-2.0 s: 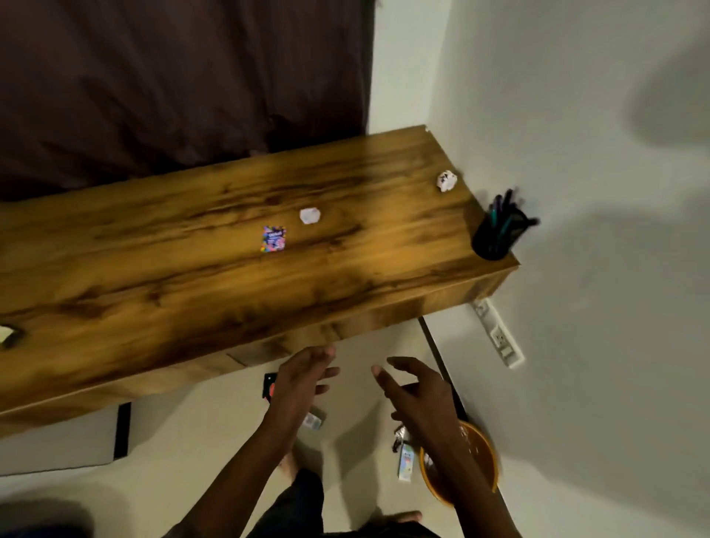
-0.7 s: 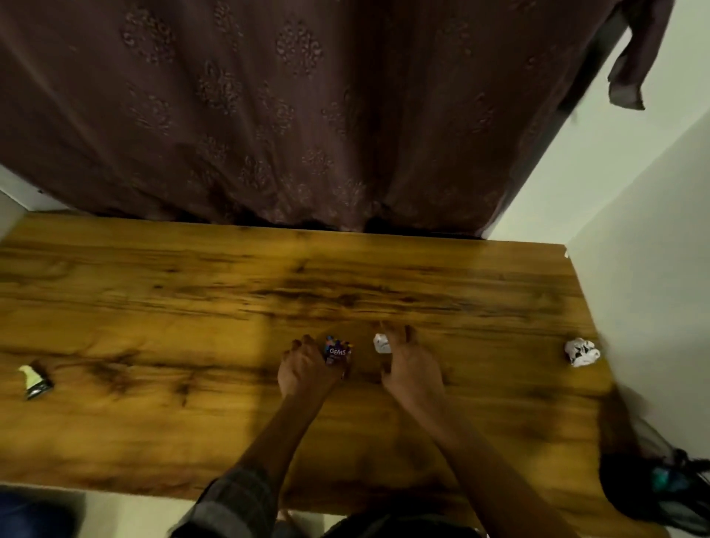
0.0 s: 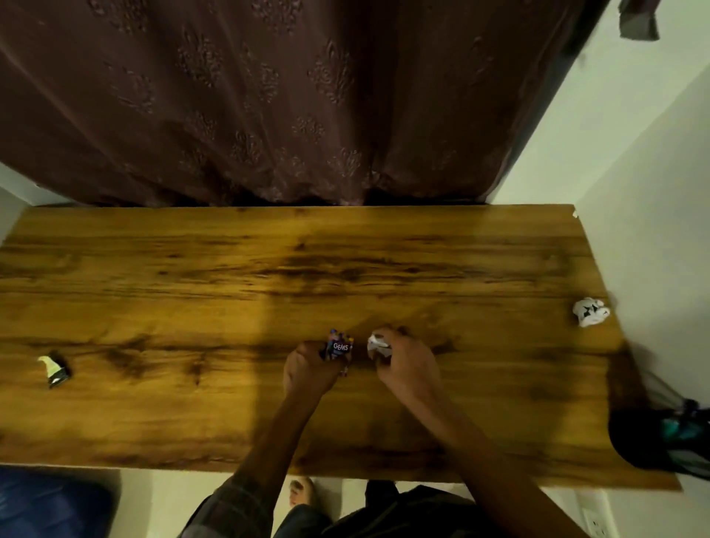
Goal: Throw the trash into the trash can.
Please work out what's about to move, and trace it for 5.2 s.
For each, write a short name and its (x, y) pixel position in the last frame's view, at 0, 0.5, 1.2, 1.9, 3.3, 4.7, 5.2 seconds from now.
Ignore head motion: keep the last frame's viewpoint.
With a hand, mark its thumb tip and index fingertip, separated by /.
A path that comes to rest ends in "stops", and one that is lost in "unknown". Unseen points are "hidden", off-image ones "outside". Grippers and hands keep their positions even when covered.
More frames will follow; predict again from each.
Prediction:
colorful Gems candy packet: (338, 348) (344, 388) outside outside hidden hidden hidden
small white crumpled paper: (378, 346) (377, 414) outside outside hidden hidden hidden
left hand: (349, 353)/(336, 358) (347, 401)/(341, 395) outside outside outside (213, 419)/(220, 416) (94, 393)/(99, 390)
right hand: (381, 364)/(374, 328) (361, 423)/(382, 400) outside outside outside (315, 468)/(323, 458) (322, 365)/(328, 355)

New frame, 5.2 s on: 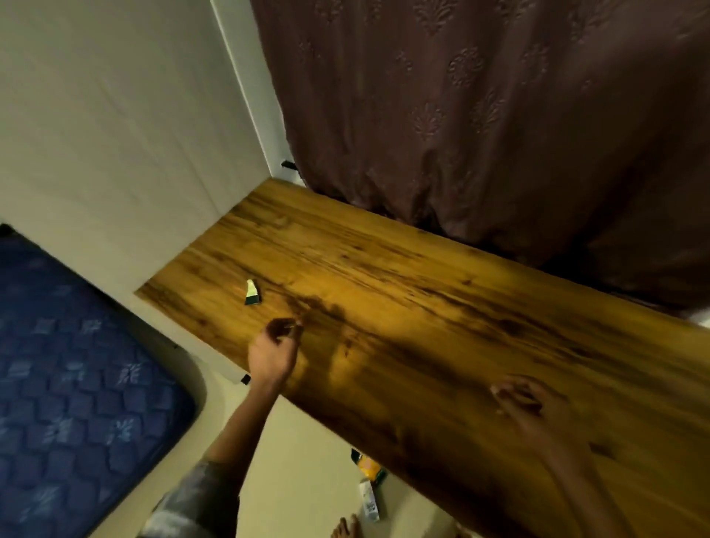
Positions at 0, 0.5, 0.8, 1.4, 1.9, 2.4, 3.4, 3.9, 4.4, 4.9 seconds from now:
small yellow and black wrapper: (252, 292) (252, 292) (252, 292) (276, 296) (408, 332) (624, 422) (660, 484) outside outside outside
left hand: (300, 322)/(297, 322) (242, 321)/(240, 321) (246, 304)/(242, 302) (272, 299)/(261, 303) (410, 346)/(398, 329) (625, 433)/(608, 408) (650, 472)/(642, 467) outside/(526, 530) outside outside
right hand: (492, 392)/(498, 386) (418, 343)/(421, 334) (335, 305)/(340, 297) (311, 293)/(319, 287) (423, 325)/(432, 320) (702, 445)/outside outside outside outside outside

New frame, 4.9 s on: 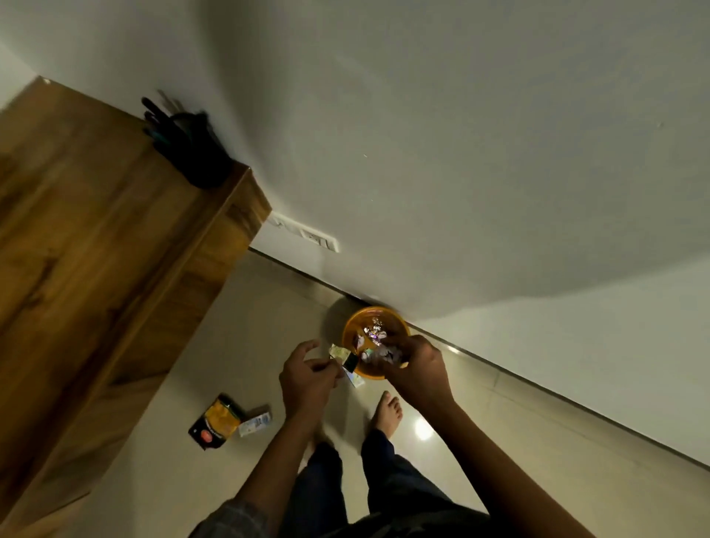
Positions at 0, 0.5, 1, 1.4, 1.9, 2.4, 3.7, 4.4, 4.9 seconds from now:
crumpled paper ball with black print: (389, 355) (394, 357) (369, 324) hidden hidden hidden hidden hidden hidden
small yellow and black wrapper: (344, 357) (357, 349) hidden hidden hidden hidden hidden hidden hidden
left hand: (340, 364)/(323, 343) (356, 355)/(350, 350) (361, 357)/(341, 338) (335, 406)/(301, 395) unknown
right hand: (373, 359)/(380, 344) (384, 357)/(390, 348) (367, 354)/(382, 330) (345, 385)/(357, 356) (278, 431)/(269, 403) (261, 407)/(278, 392) (264, 442)/(262, 422) (268, 429)/(266, 410) (274, 430)/(282, 417)

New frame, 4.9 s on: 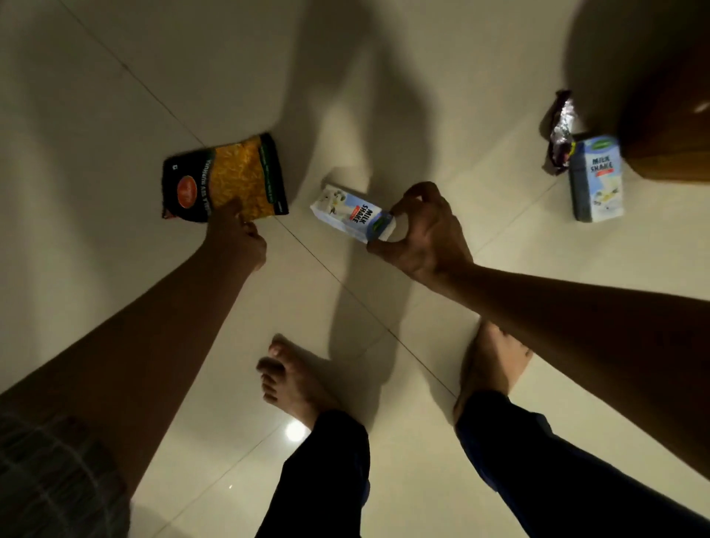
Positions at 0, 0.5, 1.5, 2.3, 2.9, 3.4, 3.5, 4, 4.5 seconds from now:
black and yellow snack bag: (224, 180) (292, 194) outside outside stops
blue milkshake carton: (352, 214) (568, 212) outside hidden hidden hidden hidden hidden hidden
blue milkshake carton: (597, 179) (597, 179) (597, 179) (597, 179) (597, 179) (627, 200) (650, 221) outside hidden
purple and silver foil wrapper: (560, 132) (560, 132) (560, 132) (560, 132) (560, 132) (587, 123) (603, 117) outside outside
left hand: (252, 207)/(244, 212) (319, 206)/(289, 253) outside (656, 209)/(625, 246) (569, 166)/(550, 180) (592, 158)/(599, 156) (613, 157)/(619, 159) outside outside
right hand: (370, 245)/(395, 221) (640, 238)/(602, 296) outside outside (589, 213)/(645, 206) (619, 222)/(637, 232) (646, 240)/(655, 254) outside unknown

